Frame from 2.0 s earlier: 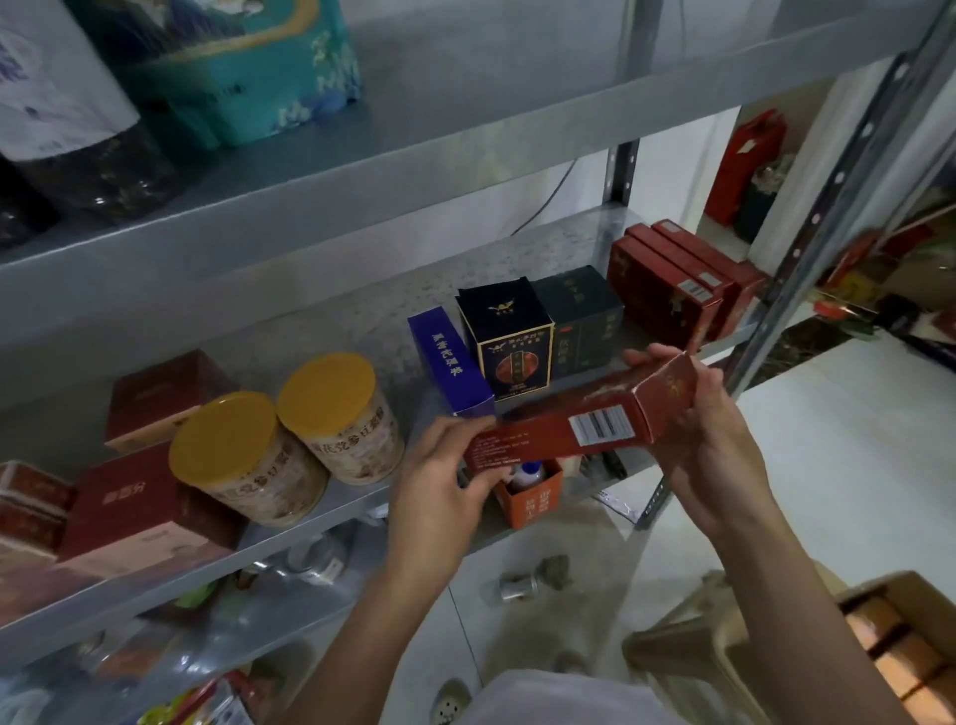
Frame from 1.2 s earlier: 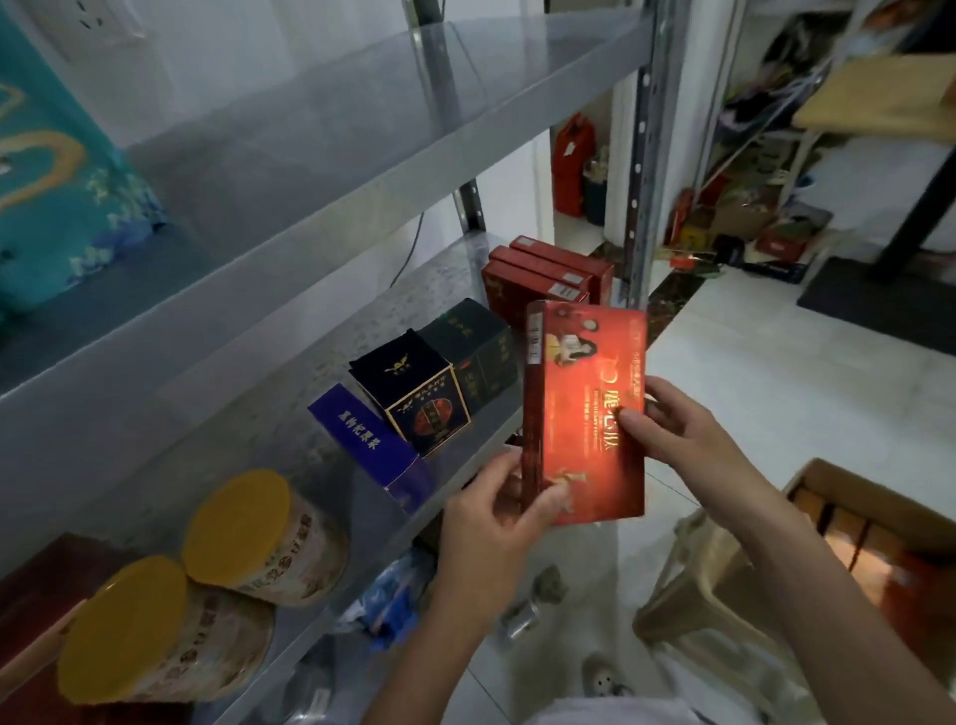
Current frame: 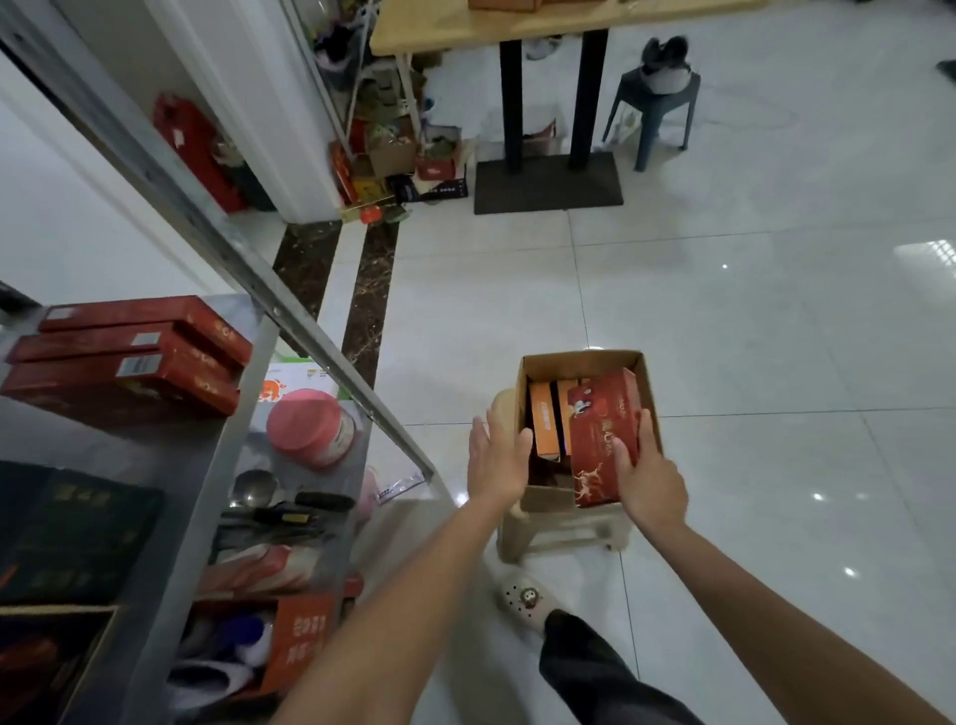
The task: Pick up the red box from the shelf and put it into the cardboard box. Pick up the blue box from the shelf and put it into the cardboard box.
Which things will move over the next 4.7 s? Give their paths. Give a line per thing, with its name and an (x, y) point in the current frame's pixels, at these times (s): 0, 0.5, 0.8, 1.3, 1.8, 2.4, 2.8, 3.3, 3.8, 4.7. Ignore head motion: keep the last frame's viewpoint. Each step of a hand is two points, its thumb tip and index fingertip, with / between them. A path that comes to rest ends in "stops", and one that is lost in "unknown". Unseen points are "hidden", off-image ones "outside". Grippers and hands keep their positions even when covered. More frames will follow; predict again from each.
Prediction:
flat red box with deer print: (603, 433) (637, 390) (633, 402) stops
left hand: (524, 427)/(487, 407) (554, 417)/(525, 376) (549, 410)/(521, 374) (505, 427)/(468, 394) outside outside outside outside outside outside
right hand: (618, 436)/(649, 407) (621, 431)/(650, 384) (617, 400)/(639, 387) (566, 404)/(578, 369) (202, 655)/(186, 576) outside outside outside outside outside

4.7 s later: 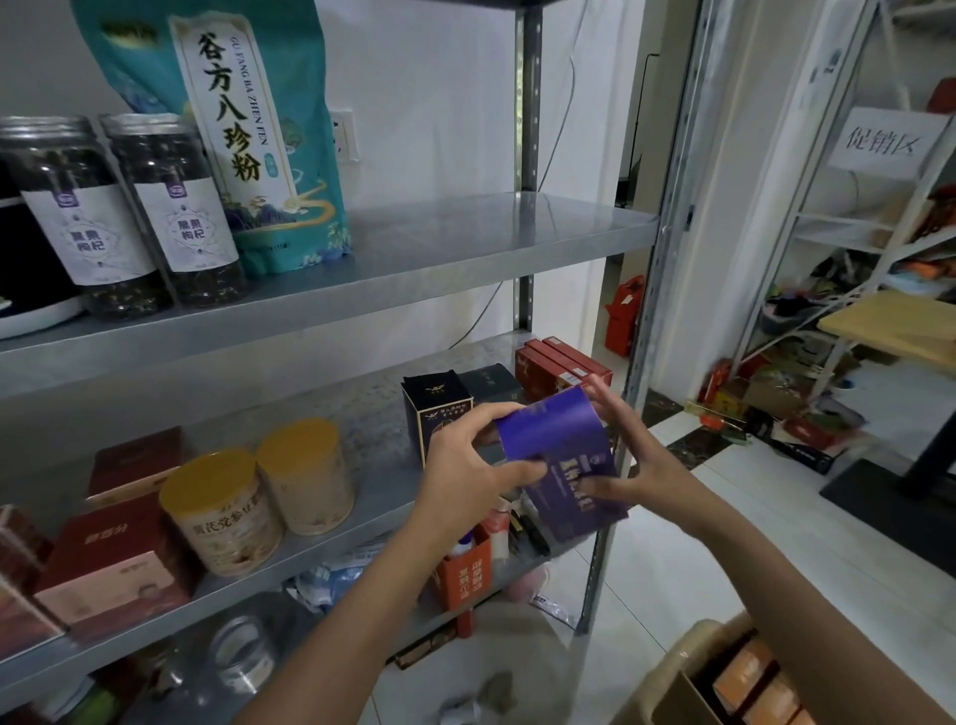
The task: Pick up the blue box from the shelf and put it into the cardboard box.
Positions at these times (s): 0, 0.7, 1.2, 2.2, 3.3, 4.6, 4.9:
long blue-purple box: (565, 463) (569, 504) (581, 526) (640, 510) (581, 455) (537, 450) (539, 450)
left hand: (541, 460)/(527, 410) (563, 504)/(555, 515) (526, 473)/(556, 511) (629, 532)/(613, 454) (584, 503)/(585, 493) (538, 481)/(532, 437) (560, 508)/(518, 430)
right hand: (572, 479)/(582, 386) (599, 450)/(597, 447) (594, 549)/(595, 485) (652, 546)/(674, 487) (594, 469)/(616, 414) (532, 459)/(558, 409) (543, 460)/(558, 407)

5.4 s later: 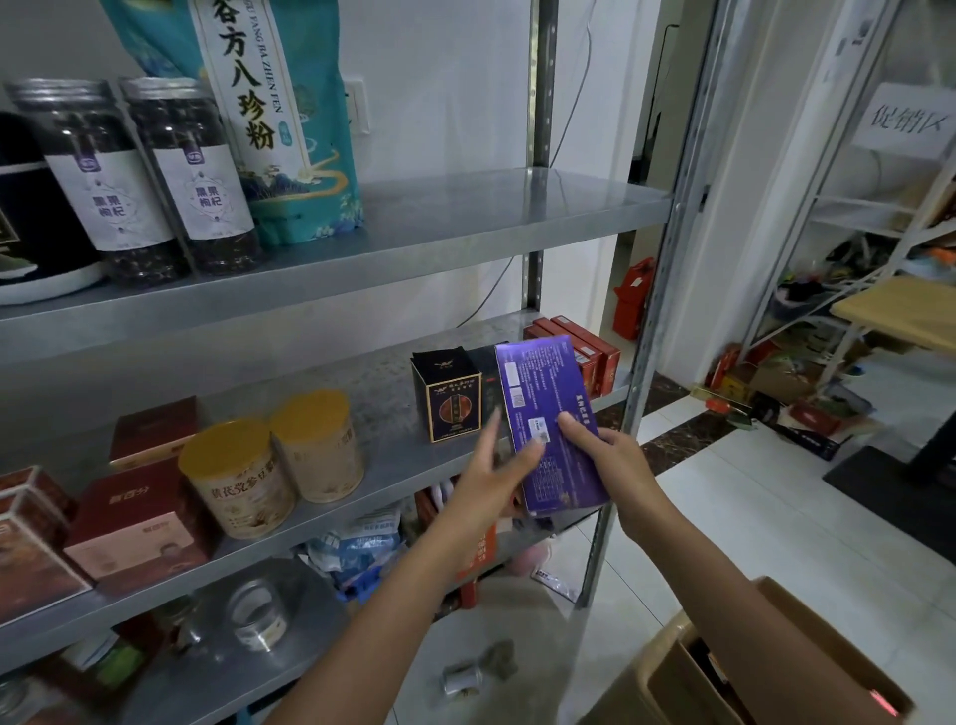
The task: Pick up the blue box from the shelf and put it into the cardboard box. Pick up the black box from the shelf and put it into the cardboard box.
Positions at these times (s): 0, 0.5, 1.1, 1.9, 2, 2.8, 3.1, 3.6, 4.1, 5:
long blue-purple box: (550, 423) (641, 503) (728, 583) (822, 688) (841, 700) (842, 696) (842, 696) hidden hidden hidden
black box with gold trim: (447, 393) (447, 393) (447, 393) (447, 393) (447, 393) (447, 393) (447, 393) (447, 393) (447, 393) (401, 410)
left hand: (545, 437)/(512, 398) (633, 467)/(632, 491) (708, 480)/(723, 524) (749, 576)/(750, 531) (758, 585)/(760, 539) (727, 547)/(712, 501) (642, 520)/(606, 475) (410, 468)/(365, 425) (353, 421)/(312, 396) (339, 420)/(312, 395)
right hand: (558, 419)/(556, 436) (669, 522)/(674, 460) (750, 582)/(786, 538) (791, 649)/(853, 660) (790, 659)/(856, 671) (786, 606)/(819, 613) (696, 572)/(717, 542) (478, 477)/(489, 426) (445, 413)/(448, 351) (415, 424)/(382, 364)

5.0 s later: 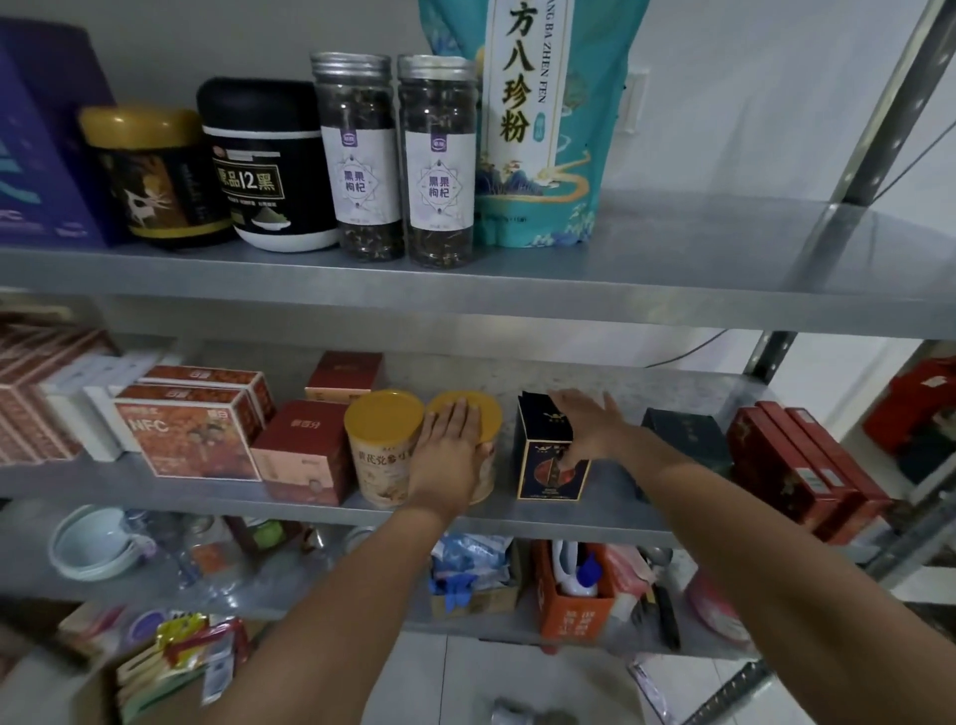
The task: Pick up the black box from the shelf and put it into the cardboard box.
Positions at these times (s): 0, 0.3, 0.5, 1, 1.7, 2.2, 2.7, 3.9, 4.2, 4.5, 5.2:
black box with gold trim: (551, 445) (552, 466) (556, 472) (579, 495) (594, 507) (601, 519) (619, 529) (616, 503) (597, 565) (645, 588) outside
left hand: (485, 435)/(471, 397) (484, 438)/(469, 395) (541, 468)/(519, 412) (603, 527)/(556, 446) (607, 507)/(589, 434) (569, 429)/(589, 442) (586, 417)/(611, 461) (640, 539)/(644, 469) (615, 514)/(624, 493) (646, 529)/(647, 511) (840, 636)/(849, 668)
right hand: (559, 470)/(550, 389) (550, 483)/(561, 434) (551, 468)/(577, 441) (635, 445)/(632, 434) (566, 569)/(633, 486) (575, 591)/(662, 511) (571, 582)/(658, 507) (572, 572)/(661, 501) (621, 585)/(636, 523) (671, 602)/(658, 573) outside

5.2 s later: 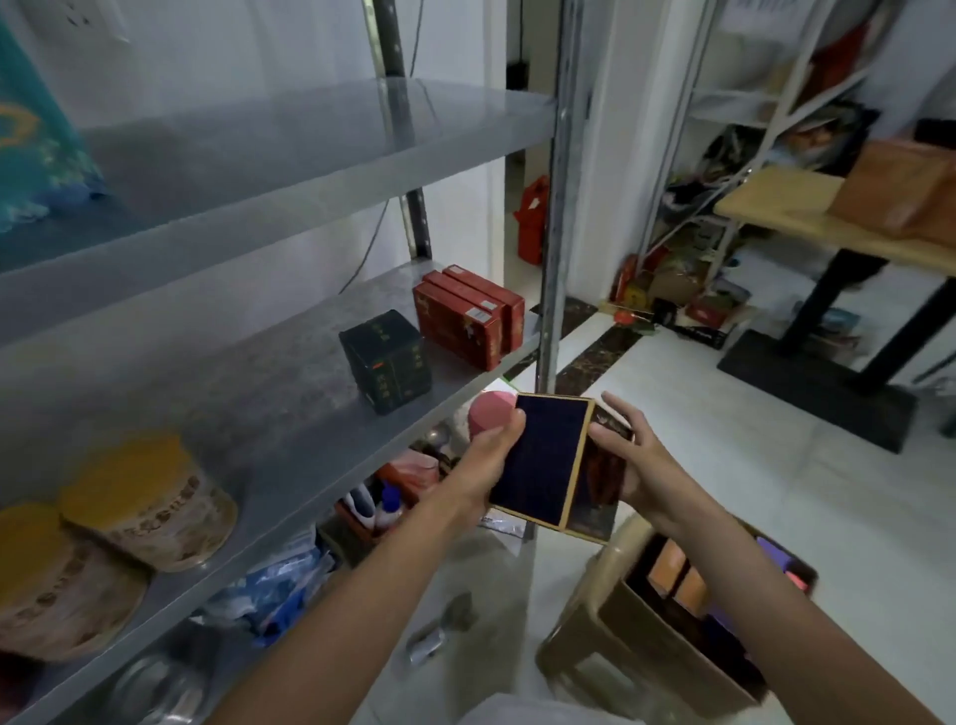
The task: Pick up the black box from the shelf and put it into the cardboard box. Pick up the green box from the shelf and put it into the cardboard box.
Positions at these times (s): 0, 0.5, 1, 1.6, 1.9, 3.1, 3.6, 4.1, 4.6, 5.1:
black box with gold trim: (556, 463) (677, 498) (694, 532) (709, 551) (703, 557) hidden hidden hidden hidden hidden
dark green box: (385, 360) (385, 360) (385, 360) (385, 360) (385, 360) (385, 360) (385, 360) (389, 360) (383, 408) (370, 483)
left hand: (527, 409)/(545, 423) (684, 475)/(682, 448) (699, 496)/(699, 497) (695, 507)/(697, 514) (690, 544)/(672, 514) (344, 483)/(288, 449) (351, 480)/(304, 455) (375, 497)/(307, 458) (419, 449)/(334, 402) (362, 532)/(296, 472)
right hand: (584, 429)/(592, 397) (711, 478)/(716, 453) (728, 525)/(747, 510) (744, 584)/(768, 571) (734, 584)/(750, 605) (437, 455)/(450, 395) (366, 395)/(423, 321) (373, 397)/(414, 333) (389, 462)/(405, 369) (381, 525)/(363, 436)

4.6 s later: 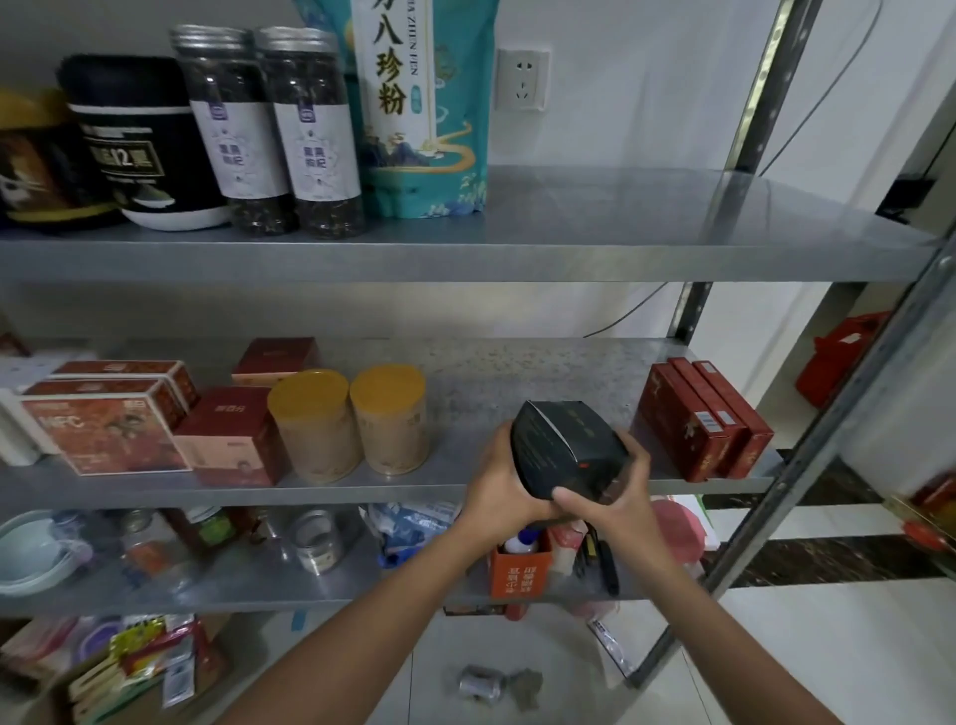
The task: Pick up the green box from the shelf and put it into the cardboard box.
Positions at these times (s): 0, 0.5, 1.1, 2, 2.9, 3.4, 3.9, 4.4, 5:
dark green box: (568, 450) (528, 500) (467, 506) (500, 507) (571, 504) (661, 609) (780, 695) outside outside
left hand: (578, 504)/(533, 422) (500, 534)/(482, 455) (465, 525)/(424, 428) (516, 533)/(453, 429) (591, 595)/(511, 444) (609, 649)/(617, 573) (726, 718)/(749, 620) outside outside
right hand: (548, 497)/(606, 430) (518, 539)/(542, 461) (475, 592)/(525, 448) (525, 561)/(545, 433) (577, 518)/(628, 470) (666, 601)/(739, 560) outside/(831, 635) outside outside

